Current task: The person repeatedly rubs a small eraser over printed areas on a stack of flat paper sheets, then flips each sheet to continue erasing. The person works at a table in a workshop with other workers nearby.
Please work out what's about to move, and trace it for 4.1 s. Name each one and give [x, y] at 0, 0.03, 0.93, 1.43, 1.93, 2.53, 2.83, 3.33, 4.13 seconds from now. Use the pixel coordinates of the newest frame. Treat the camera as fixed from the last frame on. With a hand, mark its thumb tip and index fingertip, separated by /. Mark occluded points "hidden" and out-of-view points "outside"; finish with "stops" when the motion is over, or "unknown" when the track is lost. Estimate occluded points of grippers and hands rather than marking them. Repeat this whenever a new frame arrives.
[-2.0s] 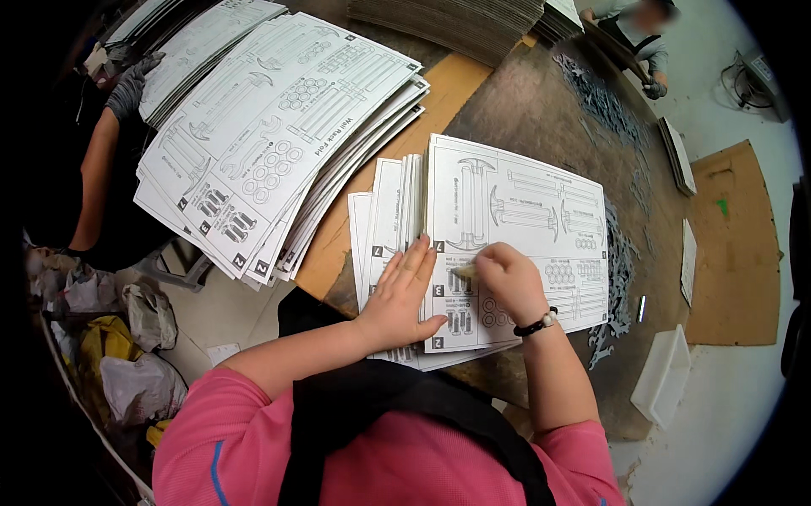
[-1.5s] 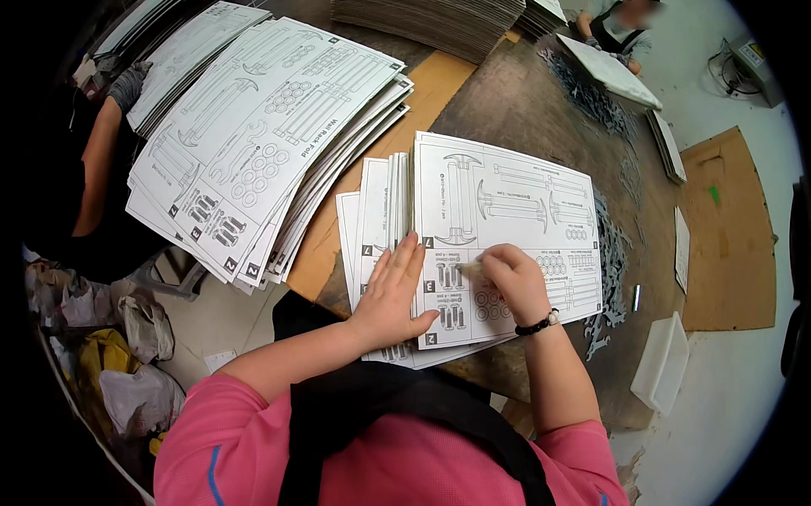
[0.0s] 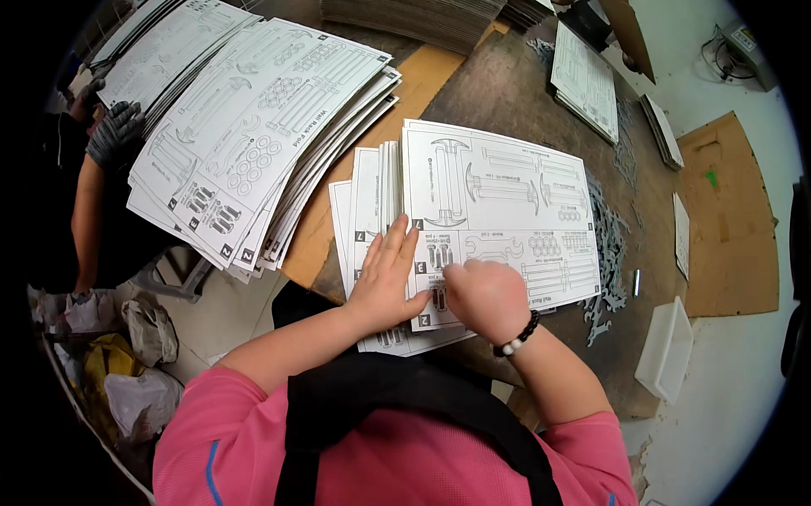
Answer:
small yellowish pointed eraser tool: hidden hidden [462, 288] [459, 301] [458, 305] [456, 311] [471, 348] [448, 378] [453, 243]
white sheet printed with hardware diagrams: [504, 225] [504, 225] [504, 225] [504, 225] [504, 225] [504, 225] [511, 226] [515, 142] [254, 122]
right hand: [463, 274]/[466, 269] [459, 277]/[464, 272] [478, 282]/[474, 280] [470, 296]/[467, 293] [450, 318]/[457, 320] [455, 323]/[461, 326] [483, 345]/[477, 338] [444, 381]/[435, 374] [465, 242]/[461, 239]

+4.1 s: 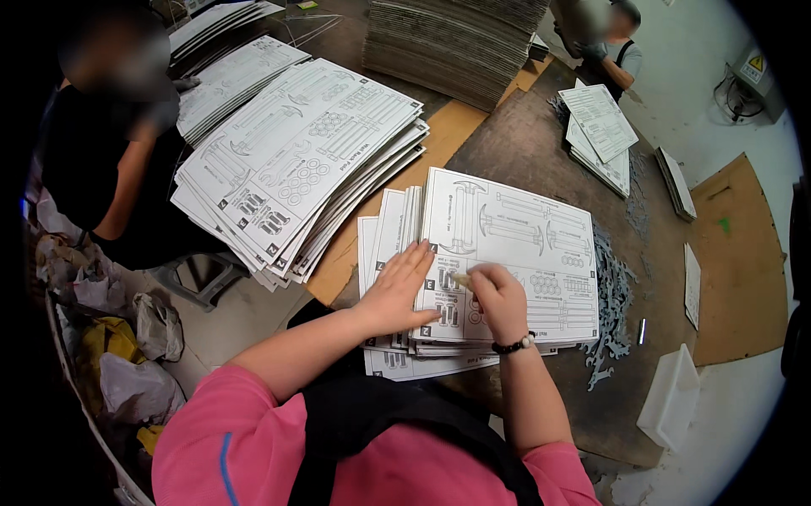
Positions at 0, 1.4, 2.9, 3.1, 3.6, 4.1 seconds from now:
small yellowish pointed eraser tool: [463, 280] [464, 280] [454, 308] [451, 306] [467, 310] [454, 326]
right hand: [473, 279]/[470, 277] [473, 274]/[471, 274] [469, 301]/[463, 301] [455, 304]/[456, 302] [479, 301]/[473, 303] [469, 318]/[466, 315]

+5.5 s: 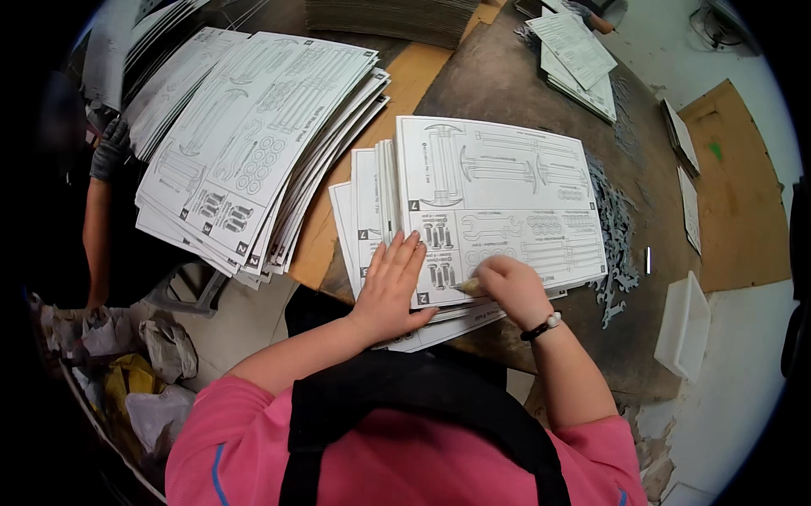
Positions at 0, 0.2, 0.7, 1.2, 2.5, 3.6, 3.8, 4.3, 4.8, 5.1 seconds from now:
small yellowish pointed eraser tool: [470, 287] [464, 307] [448, 355] [449, 365] [453, 330] [426, 234] [445, 234] [446, 240] [447, 246] [448, 250]
white sheet printed with hardware diagrams: [506, 209] [506, 209] [510, 205] [532, 206] [247, 130] stops
left hand: [429, 308]/[419, 245] [426, 304]/[416, 244] [440, 304]/[462, 283] [448, 300]/[477, 278] [315, 235]/[302, 193] [419, 277]/[404, 216] [417, 277]/[400, 215] unknown
right hand: [479, 272]/[477, 274] [442, 302]/[450, 306] [448, 359]/[442, 350] [442, 369]/[432, 361] [457, 343]/[446, 319] [437, 230]/[443, 228] [460, 222]/[458, 221] [438, 234]/[445, 236] [438, 261]/[445, 262] [458, 245]/[458, 243]

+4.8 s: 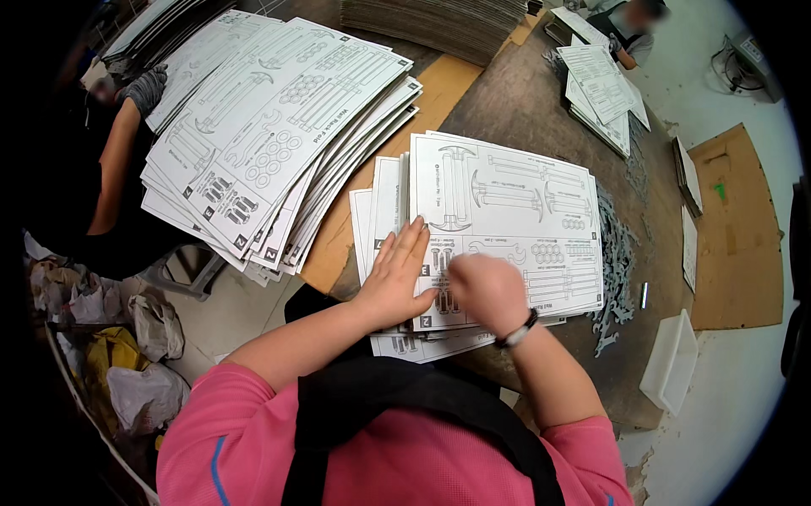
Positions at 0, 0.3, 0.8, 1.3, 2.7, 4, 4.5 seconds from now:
small yellowish pointed eraser tool: [464, 265] [464, 269] [468, 274] [453, 291] [466, 308] [452, 364] [456, 375]
white sheet printed with hardware diagrams: [508, 234] [508, 234] [508, 234] [508, 234] [508, 234] [520, 229] [532, 137]
left hand: [430, 291]/[422, 231] [429, 289]/[420, 228] [429, 292]/[423, 230] [431, 305]/[423, 240] [435, 294]/[428, 234] [437, 319]/[457, 285] [389, 261]/[421, 221]
right hand: [453, 279]/[459, 281] [475, 266]/[474, 263] [478, 265]/[478, 266] [467, 282]/[464, 277] [479, 298]/[475, 296] [462, 364]/[460, 357] [450, 377]/[445, 369]

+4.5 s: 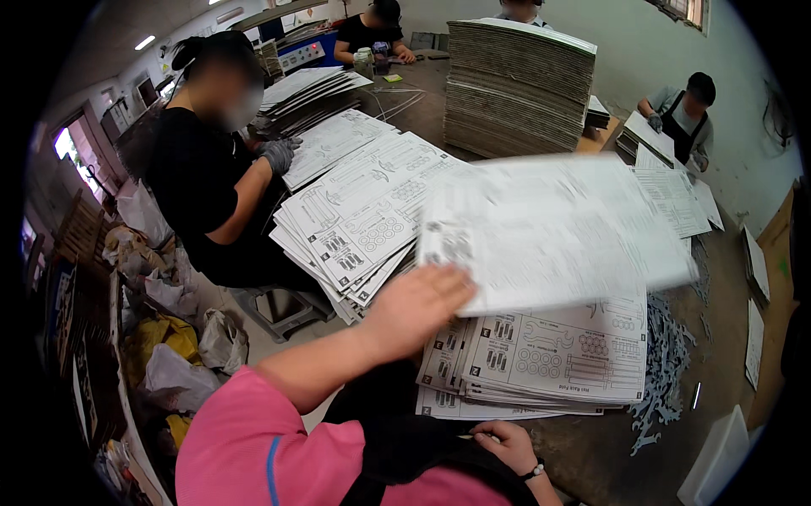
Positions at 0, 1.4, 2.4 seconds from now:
small yellowish pointed eraser tool: [482, 438] [506, 328] [509, 342]
white sheet printed with hardware diagrams: [555, 233] [377, 205] [377, 205]
right hand: [475, 437]/[473, 431] [513, 323]/[516, 321] [521, 332]/[521, 332]

